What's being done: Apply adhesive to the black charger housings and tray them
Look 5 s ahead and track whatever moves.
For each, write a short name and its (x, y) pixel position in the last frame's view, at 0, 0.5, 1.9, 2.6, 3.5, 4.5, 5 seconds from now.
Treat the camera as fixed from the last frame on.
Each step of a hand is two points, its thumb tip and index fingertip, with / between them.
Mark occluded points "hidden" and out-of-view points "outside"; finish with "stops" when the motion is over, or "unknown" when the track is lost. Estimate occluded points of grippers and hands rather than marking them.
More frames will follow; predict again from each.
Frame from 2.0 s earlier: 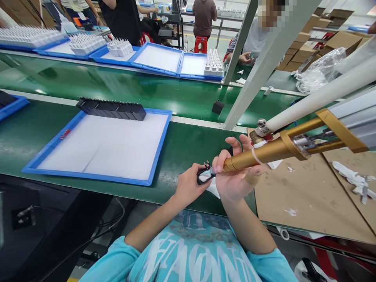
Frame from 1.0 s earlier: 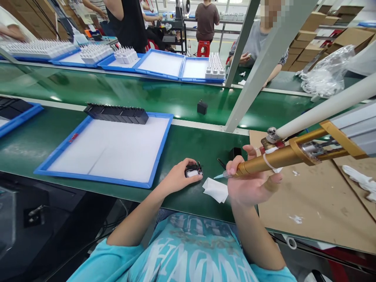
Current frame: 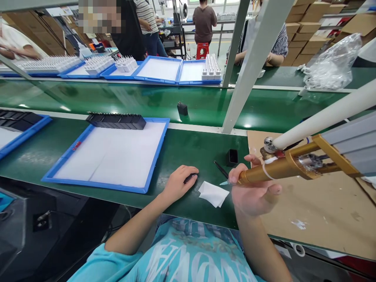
black charger housing: (189, 177) (190, 176) hidden hidden (143, 123) (142, 120) (141, 123)
black charger housing: (183, 109) (183, 109) hidden (159, 110) (177, 148) stops
left hand: (195, 176)/(199, 173) (195, 176)/(195, 167) (160, 107)/(149, 95) (165, 117)/(163, 104) (144, 117)/(147, 116) (148, 124)/(147, 115) (186, 157)/(187, 138)
right hand: (280, 184)/(260, 161) (281, 185)/(266, 162) (273, 181)/(268, 157) (272, 179)/(280, 153) (272, 180)/(278, 153) (269, 179)/(282, 152) (267, 180)/(276, 157)

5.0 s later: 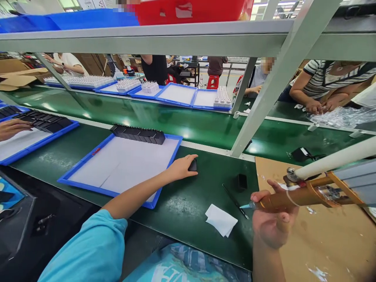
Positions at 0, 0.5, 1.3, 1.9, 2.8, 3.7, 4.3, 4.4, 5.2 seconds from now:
gold adhesive dispenser gun: (297, 197) (299, 197) (286, 195) (266, 190) (252, 187) (280, 184) (315, 179) (316, 180) (315, 176)
black charger housing: (193, 164) (199, 195) (198, 199) (198, 205) (204, 204) (195, 195) stops
black charger housing: (281, 145) (281, 145) (281, 145) (281, 145) (281, 145) (281, 145) (183, 131) (179, 130) (200, 136)
black charger housing: (301, 154) (301, 154) (301, 154) (301, 154) (301, 154) (301, 154) (301, 154) (301, 154) (212, 133)
left hand: (196, 176)/(198, 157) (197, 204)/(205, 185) (201, 205)/(200, 193) (202, 212)/(202, 197) (208, 210)/(208, 195) (194, 203)/(194, 182) (184, 126)/(176, 120) (182, 129)/(177, 123) (211, 134)/(205, 133)
right hand: (282, 210)/(289, 187) (282, 212)/(285, 190) (272, 205)/(269, 184) (256, 200)/(242, 176) (245, 197)/(237, 172) (273, 197)/(266, 179) (283, 192)/(290, 181) (280, 193)/(287, 181) (275, 192)/(285, 179)

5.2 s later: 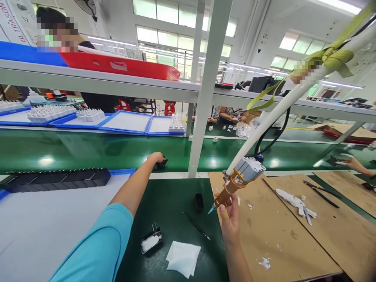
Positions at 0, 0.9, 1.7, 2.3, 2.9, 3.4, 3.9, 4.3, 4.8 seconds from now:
gold adhesive dispenser gun: (233, 184) (230, 179) (210, 171) stops
black charger housing: (152, 243) (152, 243) (143, 259) (155, 254) (154, 266) (153, 272) (151, 275) (151, 275) (157, 264)
black charger housing: (156, 165) (168, 183) stops
black charger housing: (162, 163) (173, 185) (175, 183) stops
left hand: (168, 161)/(162, 161) (168, 192)/(167, 178) (155, 261)/(151, 230) (150, 261)/(154, 246) outside/(160, 248) outside/(162, 252) outside/(164, 252) outside/(164, 252) (165, 279)/(162, 247)
right hand: (221, 204)/(226, 189) (219, 200)/(233, 184) (147, 247)/(150, 248) (172, 244)/(173, 239) (174, 251)/(165, 257) (164, 262)/(156, 252) (163, 264)/(157, 258) (160, 263)/(156, 260) (166, 264)/(163, 261)

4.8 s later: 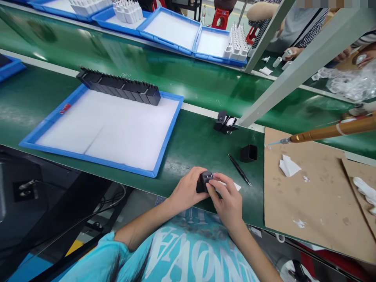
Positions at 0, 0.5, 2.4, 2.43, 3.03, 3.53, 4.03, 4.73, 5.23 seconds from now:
black charger housing: (204, 182) (201, 182) hidden hidden hidden (215, 163) (219, 162) (220, 162) (199, 163)
left hand: (206, 191)/(207, 171) (201, 186)/(205, 172) unknown

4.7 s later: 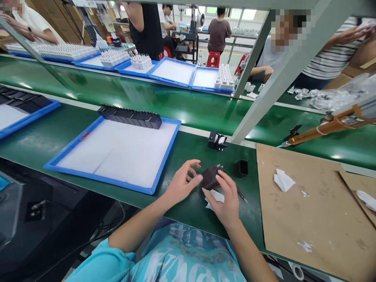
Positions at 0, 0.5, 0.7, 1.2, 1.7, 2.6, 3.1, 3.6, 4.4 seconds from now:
black charger housing: (211, 177) (192, 179) (171, 138) (159, 120) (162, 123) stops
black charger housing: (213, 140) (213, 140) (213, 140) (213, 140) (213, 140) (213, 140) (209, 139) (193, 159) (192, 188)
black charger housing: (292, 136) (292, 136) (292, 136) (292, 136) (292, 136) (257, 134) (231, 143) (230, 146) (230, 146)
left hand: (202, 176)/(201, 163) (195, 186)/(198, 168) (176, 148)/(174, 134) (164, 128)/(161, 114) (200, 145)/(203, 132) (200, 142)/(202, 133) (209, 146)/(216, 127) (199, 168)/(195, 154) (193, 192)/(193, 183)
right hand: (207, 190)/(216, 176) (199, 196)/(190, 185) (200, 194)/(193, 183) (204, 190)/(197, 180) (231, 177)/(228, 166) (248, 139)/(254, 138) (227, 143)/(231, 139) (279, 159)/(280, 151) (207, 187)/(205, 181)

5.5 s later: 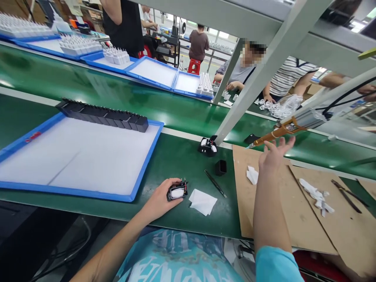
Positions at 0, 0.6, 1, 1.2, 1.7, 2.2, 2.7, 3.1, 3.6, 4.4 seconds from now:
gold adhesive dispenser gun: (283, 130) (284, 176) (267, 178) (265, 178) (265, 180) (262, 181) (264, 177) (271, 180) (282, 182) (281, 180)
black charger housing: (177, 192) (184, 193) (188, 197) (189, 198) (189, 198) (194, 198) (184, 192) (185, 187) (188, 190) (185, 194)
left hand: (180, 198)/(181, 184) (188, 197)/(184, 186) (191, 204)/(188, 192) (192, 204)/(189, 192) (193, 203)/(190, 191) (200, 203)/(197, 188) (189, 201)/(188, 182) (191, 189)/(192, 184) (187, 193)/(196, 181) (191, 192)/(192, 187)
right hand: (265, 138)/(286, 128) (270, 180)/(258, 164) (252, 192)/(235, 169) (253, 192)/(233, 173) (257, 192)/(235, 169) (251, 194)/(227, 177) (258, 188)/(236, 166) (264, 190)/(245, 170) (269, 193)/(249, 176) (270, 193)/(251, 175)

